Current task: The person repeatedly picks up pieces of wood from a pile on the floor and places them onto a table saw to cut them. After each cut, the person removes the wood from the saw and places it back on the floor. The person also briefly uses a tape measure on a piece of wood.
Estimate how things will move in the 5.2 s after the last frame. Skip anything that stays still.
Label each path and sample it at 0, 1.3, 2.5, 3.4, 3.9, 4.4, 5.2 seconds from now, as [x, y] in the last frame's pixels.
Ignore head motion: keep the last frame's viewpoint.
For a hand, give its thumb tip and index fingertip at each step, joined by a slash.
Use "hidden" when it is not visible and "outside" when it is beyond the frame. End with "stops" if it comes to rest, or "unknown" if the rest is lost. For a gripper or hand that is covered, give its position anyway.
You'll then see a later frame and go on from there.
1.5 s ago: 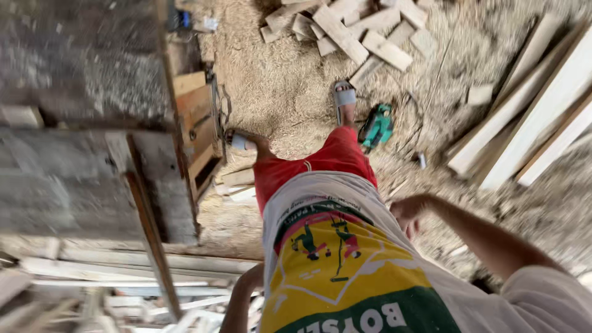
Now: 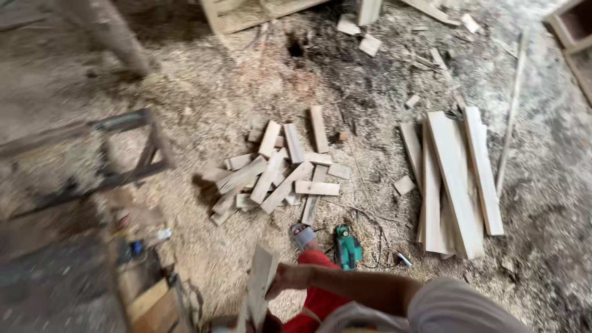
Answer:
short pale wooden plank: [259, 285] outside outside outside outside outside outside
left hand: [264, 287]/[270, 282] outside outside outside outside outside outside
right hand: [266, 294]/[256, 284] outside outside outside outside outside outside

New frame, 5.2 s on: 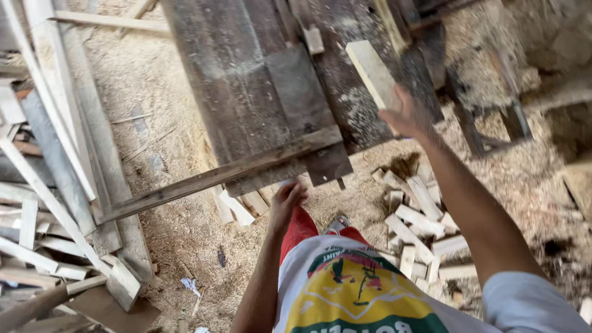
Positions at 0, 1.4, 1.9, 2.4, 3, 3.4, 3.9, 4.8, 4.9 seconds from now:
short pale wooden plank: [374, 76] [360, 146] [325, 133] [318, 141] [303, 102] [301, 93] [294, 92] [213, 260] [231, 271]
saw sled with long wooden fence: [231, 171] [231, 171] [231, 171] [247, 171] [213, 130] [208, 119] [206, 112] [230, 129] [233, 131]
left hand: [297, 186]/[300, 183] [320, 182]/[318, 175] [278, 126]/[277, 116] [274, 139]/[274, 130] [257, 87]/[257, 80] [253, 73]/[254, 67] [251, 70]/[252, 69] [241, 304]/[246, 296] [249, 306]/[253, 301]
right hand: [377, 112]/[397, 84] [394, 155]/[384, 152] [337, 101]/[341, 91] [289, 151]/[296, 119] [266, 104]/[275, 78] [262, 91]/[270, 65] [255, 79]/[264, 51] [387, 240]/[390, 243] [399, 278]/[400, 280]

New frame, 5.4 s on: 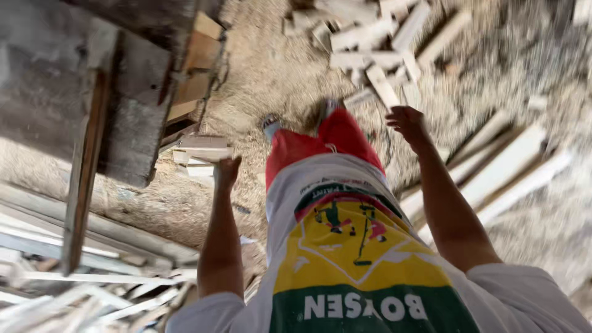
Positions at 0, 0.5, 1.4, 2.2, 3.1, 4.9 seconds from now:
wooden plank with dark streak: [361, 96] [361, 96] [368, 103] [286, 87] [154, 92] hidden
left hand: [242, 154]/[233, 155] [365, 146]/[362, 142] [362, 170]/[361, 164] [274, 90]/[268, 85] [135, 113]/[138, 114] [92, 118]/[109, 110]
right hand: [391, 108]/[387, 108] [358, 136]/[359, 141] [365, 89]/[361, 97] [357, 72]/[353, 54] [88, 74]/[72, 54] unknown

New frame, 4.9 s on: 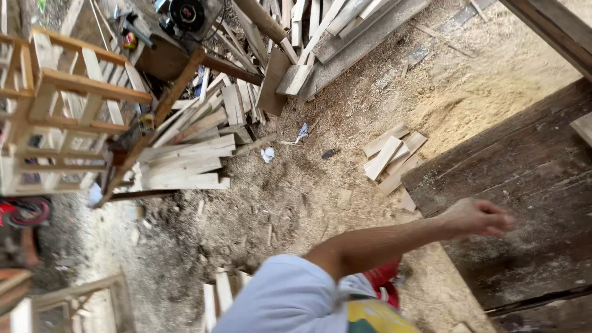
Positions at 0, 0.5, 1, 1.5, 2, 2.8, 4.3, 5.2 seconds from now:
wooden plank with dark streak: hidden outside outside [452, 226] [573, 325] [532, 275] outside outside
saw sled with long wooden fence: hidden outside outside [452, 188] [446, 177] [446, 177] [567, 119] [484, 165]
left hand: [517, 219]/[515, 219] [433, 232]/[432, 230] [442, 250]/[442, 247] [474, 283]/[471, 280] outside [563, 273]/[559, 249] outside outside

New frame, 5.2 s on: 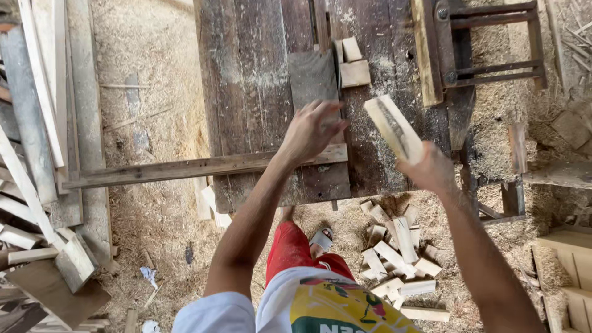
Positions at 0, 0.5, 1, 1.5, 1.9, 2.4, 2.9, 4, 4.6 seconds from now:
wooden plank with dark streak: [395, 130] outside [371, 205] [267, 217] [224, 201] stops
wooden plank with knot: [418, 288] [418, 288] [418, 288] [418, 288] [418, 288] [418, 288] [393, 296] [324, 222] [302, 173]
left hand: [341, 128]/[339, 111] [227, 243]/[228, 240] [282, 315]/[287, 318] outside/[257, 332] [248, 292]/[243, 293] outside outside [291, 234]/[288, 222] [280, 179]/[280, 176]
right hand: [399, 168]/[417, 155] [426, 5]/outside [394, 279]/[380, 255] [294, 294]/[316, 261] [336, 312]/[336, 309] [368, 309]/[366, 323] [385, 285]/[400, 292] [380, 233]/[373, 217] [298, 169]/[311, 144]

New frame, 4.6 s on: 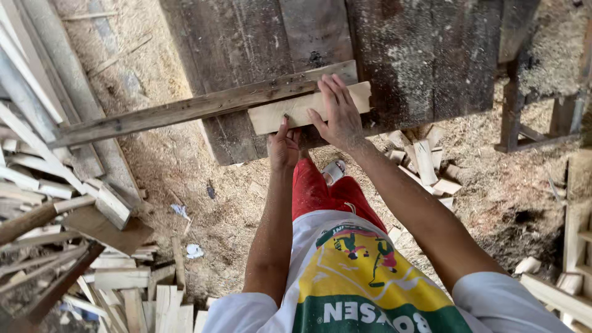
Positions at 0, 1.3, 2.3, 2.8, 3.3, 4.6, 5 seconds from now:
wooden plank with knot: [309, 108] [294, 40] outside [284, 59] [286, 113] [320, 64] [316, 70]
saw sled with long wooden fence: [213, 104] [179, 36] outside [170, 59] [180, 115] [213, 116] [220, 121]
left hand: [284, 116]/[283, 112] [264, 46]/[268, 55] [252, 57]/[255, 58] [253, 153]/[252, 150] [295, 120]/[296, 124] [299, 67]/[292, 50] [292, 76]/[291, 61]
right hand: [302, 105]/[316, 68] [258, 16]/outside outside unknown

